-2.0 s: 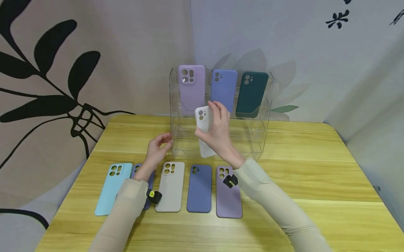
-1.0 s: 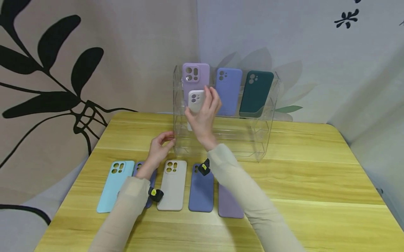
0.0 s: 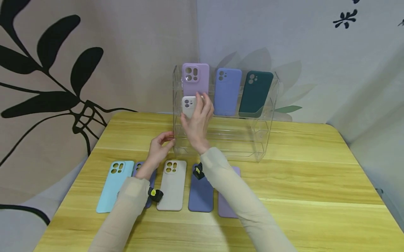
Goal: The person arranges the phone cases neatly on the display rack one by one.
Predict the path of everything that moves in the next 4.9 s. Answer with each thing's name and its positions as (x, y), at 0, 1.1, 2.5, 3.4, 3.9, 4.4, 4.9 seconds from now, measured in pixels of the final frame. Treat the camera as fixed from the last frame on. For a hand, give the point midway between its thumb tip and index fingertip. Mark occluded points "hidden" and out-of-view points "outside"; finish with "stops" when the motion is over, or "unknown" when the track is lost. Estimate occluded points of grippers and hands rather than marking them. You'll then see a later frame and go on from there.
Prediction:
left hand: (171, 137) (171, 137) (171, 137) (168, 142) (132, 157) (121, 168) (117, 171)
right hand: (187, 104) (200, 109) (271, 121) (266, 119) stops

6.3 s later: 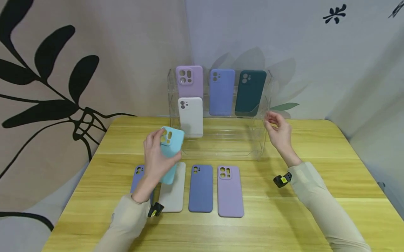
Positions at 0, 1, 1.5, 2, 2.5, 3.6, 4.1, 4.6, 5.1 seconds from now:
light turquoise phone case: (169, 155) (221, 109) (224, 112) (223, 115) stops
left hand: (169, 140) (217, 94) (219, 97) (221, 101) (222, 102) (208, 115) (180, 134) (154, 151) (142, 166)

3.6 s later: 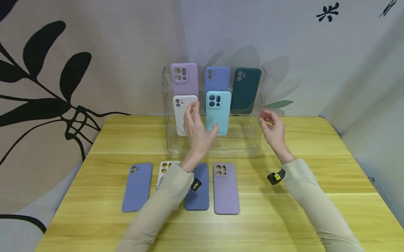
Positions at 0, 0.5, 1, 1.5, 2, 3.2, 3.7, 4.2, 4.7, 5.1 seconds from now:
blue phone case: (138, 187) (138, 187) (138, 187) (138, 188) (138, 187) (174, 165) (217, 142) (245, 112) (249, 107) (249, 111)
left hand: (203, 113) (176, 132) (149, 150) (137, 165) (139, 170) (175, 148) (216, 126) (243, 97) (249, 90) (251, 96)

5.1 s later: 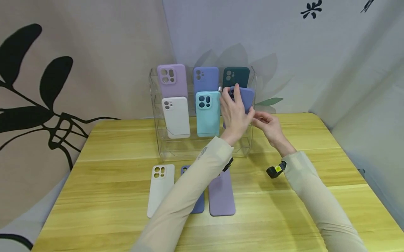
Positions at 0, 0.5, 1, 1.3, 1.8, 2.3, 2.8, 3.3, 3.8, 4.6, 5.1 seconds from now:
cream phone case: (161, 190) (161, 190) (161, 190) (161, 190) (161, 190) (161, 190) (161, 190) (159, 191) (159, 192) (179, 174) (183, 142)
left hand: (240, 95) (240, 101) (239, 101) (239, 106) (211, 128) (187, 150) (165, 167) (161, 173) (161, 176) (178, 158) (181, 130)

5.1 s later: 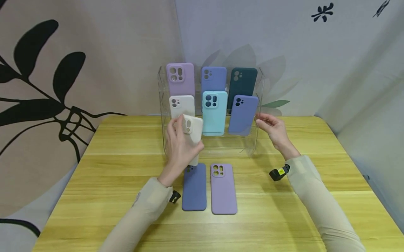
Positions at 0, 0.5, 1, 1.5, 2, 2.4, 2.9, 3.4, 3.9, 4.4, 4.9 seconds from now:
cream phone case: (189, 140) (187, 132) (185, 134) (181, 137) stops
blue phone case: (194, 187) (194, 187) (194, 187) (194, 187) (194, 187) (194, 187) (194, 187) (194, 187) (192, 188) (201, 181) (219, 148)
left hand: (187, 128) (183, 119) (182, 123) (179, 127) (179, 131) (190, 149) (196, 169) (197, 175) (196, 177) (203, 165) (220, 132)

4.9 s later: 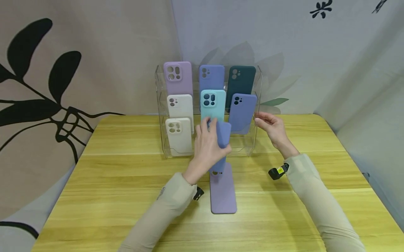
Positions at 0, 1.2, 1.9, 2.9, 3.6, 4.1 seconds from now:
blue phone case: (218, 147) (213, 134) (212, 136) stops
left hand: (218, 131) (213, 121) (211, 126) (217, 163) (221, 170) (223, 174)

